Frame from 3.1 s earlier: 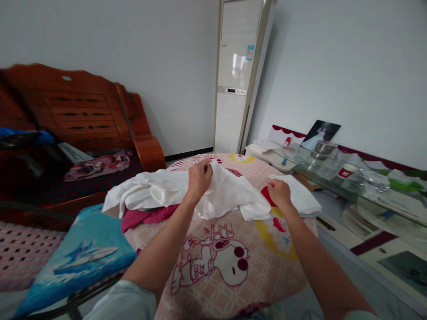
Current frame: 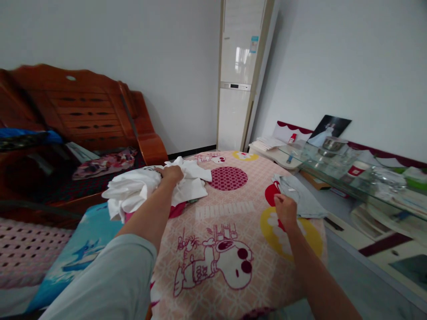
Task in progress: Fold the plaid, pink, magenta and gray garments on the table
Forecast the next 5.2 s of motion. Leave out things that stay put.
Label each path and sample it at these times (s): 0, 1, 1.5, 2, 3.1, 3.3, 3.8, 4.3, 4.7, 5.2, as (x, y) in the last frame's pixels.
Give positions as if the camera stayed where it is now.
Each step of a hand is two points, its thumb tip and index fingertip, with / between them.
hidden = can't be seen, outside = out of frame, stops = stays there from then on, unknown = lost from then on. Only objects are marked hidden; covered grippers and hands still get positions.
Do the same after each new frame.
light gray T-shirt with red trim: (302, 197) (246, 195) (239, 203) (243, 201) (241, 205) stops
white shirt: (187, 180) (178, 178) (178, 178) (178, 178) (178, 178) (178, 178) (178, 178) (178, 178) (178, 175) (174, 173)
left hand: (182, 174)/(181, 171) (234, 196)/(233, 179) (211, 183)/(215, 186) unknown
right hand: (275, 199)/(272, 197) (258, 179)/(257, 180) (243, 218)/(239, 207) (246, 212)/(239, 204) (247, 222)/(241, 210) stops

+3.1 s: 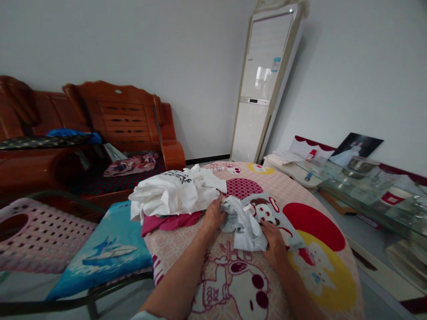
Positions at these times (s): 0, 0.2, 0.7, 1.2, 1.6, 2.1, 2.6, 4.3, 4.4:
left hand: (224, 213)/(225, 198) (217, 206)/(218, 192) (209, 201)/(207, 189) (213, 202)/(215, 192) (219, 199)/(221, 189) (213, 195)/(209, 187) unknown
right hand: (262, 241)/(256, 227) (262, 239)/(256, 227) (264, 240)/(257, 227) (264, 238)/(256, 226) (264, 238)/(256, 226) (264, 240)/(257, 226) (263, 238)/(256, 226) (267, 231)/(262, 224) (268, 231)/(263, 223)

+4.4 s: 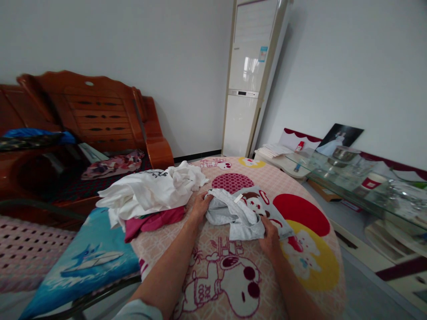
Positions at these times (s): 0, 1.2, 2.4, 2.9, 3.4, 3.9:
left hand: (213, 194)/(217, 195) (206, 165)/(208, 163) (231, 207)/(226, 210) (215, 194)/(215, 197) (196, 192)/(198, 187) (220, 212)/(230, 203)
right hand: (258, 224)/(253, 216) (277, 191)/(272, 192) (256, 214)/(260, 217) (271, 210)/(270, 211) (299, 209)/(298, 211) (278, 209)/(282, 211)

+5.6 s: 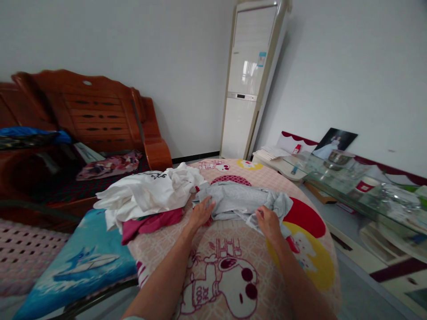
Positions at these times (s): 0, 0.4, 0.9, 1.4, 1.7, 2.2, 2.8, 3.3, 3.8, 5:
light gray T-shirt with red trim: (243, 201) (243, 199) (244, 197) (239, 214) (239, 226) (241, 230) (238, 232) (236, 224) (232, 216) (234, 218)
left hand: (216, 203)/(214, 200) (230, 217)/(231, 216) (231, 209)/(233, 211) (187, 191)/(188, 194) (197, 217)/(201, 221) (209, 183)/(212, 187) (214, 193)/(214, 191) (206, 174)/(208, 172) (211, 174)/(211, 160) (230, 213)/(231, 201)
right hand: (256, 211)/(255, 212) (263, 208)/(265, 212) (275, 211)/(272, 207) (307, 212)/(306, 209) (310, 217)/(307, 219) (281, 196)/(279, 198) (260, 194)/(259, 190) (265, 175)/(266, 173) (255, 175)/(254, 162) (266, 205)/(266, 212)

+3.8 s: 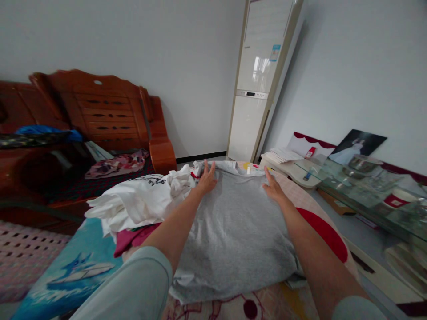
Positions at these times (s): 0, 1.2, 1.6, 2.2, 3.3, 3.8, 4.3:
light gray T-shirt with red trim: (237, 228) (239, 233) (240, 232) (243, 231) (242, 230) (244, 233) (247, 222)
left hand: (216, 180)/(216, 165) (234, 226)/(236, 212) (234, 226)/(236, 212) (234, 226)/(236, 213) (247, 268)/(248, 271) (259, 294)/(258, 264) (226, 239)/(234, 233)
right hand: (264, 184)/(263, 169) (276, 221)/(276, 228) unknown

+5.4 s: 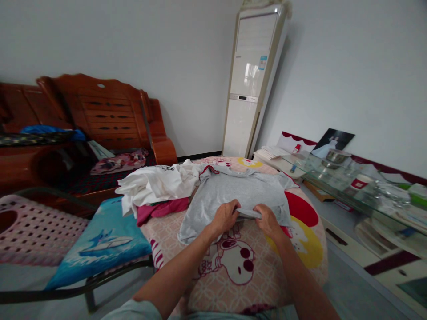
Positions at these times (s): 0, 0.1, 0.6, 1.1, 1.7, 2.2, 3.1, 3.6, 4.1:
light gray T-shirt with red trim: (239, 197) (239, 198) (242, 213) (245, 217) (245, 218) (249, 216) (238, 216) stops
left hand: (236, 212)/(240, 211) (236, 213)/(241, 212) (244, 243)/(249, 241) (192, 214)/(193, 216) (198, 208)/(192, 213) (212, 219)/(216, 203) (212, 219)/(215, 221) (265, 262)/(274, 263) (290, 268)/(299, 258)
right hand: (259, 220)/(253, 215) (264, 220)/(261, 218) (263, 231)/(263, 235) (213, 241)/(211, 243) (212, 235)/(215, 243) (216, 228)/(213, 228) (216, 234)/(212, 235) (272, 223)/(270, 221) (284, 232)/(279, 226)

